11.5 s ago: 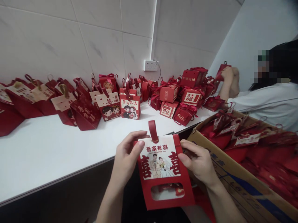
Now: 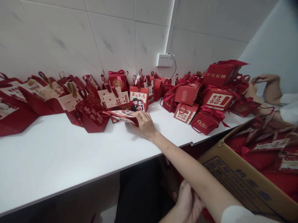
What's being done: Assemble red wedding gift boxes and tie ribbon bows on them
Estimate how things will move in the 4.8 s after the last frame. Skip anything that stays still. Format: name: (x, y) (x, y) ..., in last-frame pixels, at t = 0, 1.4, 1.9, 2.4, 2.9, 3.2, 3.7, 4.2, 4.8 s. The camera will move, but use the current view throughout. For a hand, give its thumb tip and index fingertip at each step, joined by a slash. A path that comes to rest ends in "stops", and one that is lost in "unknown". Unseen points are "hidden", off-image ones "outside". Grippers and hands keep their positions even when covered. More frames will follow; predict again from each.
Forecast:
red gift box with cartoon bride and groom: (124, 116) (116, 125) (107, 128) (94, 132) (138, 112) (142, 107) (153, 114) stops
left hand: (196, 172)/(202, 176) (185, 169)/(182, 166) (186, 173)/(186, 167) (188, 173)/(186, 166) (173, 126)/(173, 131) (164, 132)/(161, 141) (155, 136)/(155, 140) (164, 141)/(160, 141) (180, 149)/(183, 148)
right hand: (129, 122)/(131, 115) (127, 123)/(116, 123) unknown

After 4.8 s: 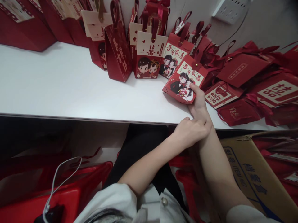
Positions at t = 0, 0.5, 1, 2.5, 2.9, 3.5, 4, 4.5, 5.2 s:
red gift box with cartoon bride and groom: (186, 81) (185, 81) (202, 95) (191, 139) (194, 147) (217, 157) (181, 129) (185, 131) (220, 111)
left hand: (203, 125)/(203, 126) (218, 141)/(210, 137) (191, 101)/(179, 73) (180, 93)/(181, 102) (184, 96)/(182, 102) (196, 106)/(192, 113) (171, 90)/(172, 102) (171, 88)/(173, 94) (210, 135)/(214, 82)
right hand: (190, 84)/(188, 81) (189, 84)/(189, 81) (202, 96)/(194, 99) (206, 129)/(195, 121) (208, 132)/(194, 123) unknown

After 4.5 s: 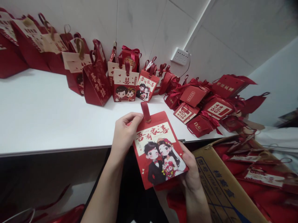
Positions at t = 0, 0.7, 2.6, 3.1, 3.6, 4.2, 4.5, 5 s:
red gift box with cartoon bride and groom: (158, 151) (179, 130) (188, 134) (200, 148) (202, 149) (285, 170) outside outside
left hand: (142, 114)/(145, 118) (174, 152)/(169, 111) unknown
right hand: (182, 152)/(171, 139) (193, 143)/(177, 137) (194, 148)/(194, 134) (216, 155)/(204, 144) (207, 152)/(192, 151) outside/(296, 172) outside outside

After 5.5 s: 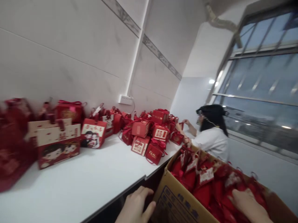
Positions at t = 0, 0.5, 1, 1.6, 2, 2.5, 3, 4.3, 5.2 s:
red gift box with cartoon bride and groom: (93, 134) (93, 134) (96, 139) outside outside outside outside (162, 182) (155, 189)
left hand: (153, 202)/(156, 195) (140, 203)/(143, 192) (122, 183)/(127, 180) (113, 181)/(116, 176) (122, 187)/(124, 188) (134, 191)/(137, 179) (140, 197)/(146, 180) (147, 201)/(145, 172) (146, 187)/(141, 176)
right hand: (228, 195)/(231, 200) (114, 154)/(115, 153) (100, 146)/(105, 139) outside/(138, 191) outside/(143, 198) (153, 214)/(155, 179) (147, 198)/(146, 194) (170, 182)/(161, 183) (171, 196)/(150, 208)

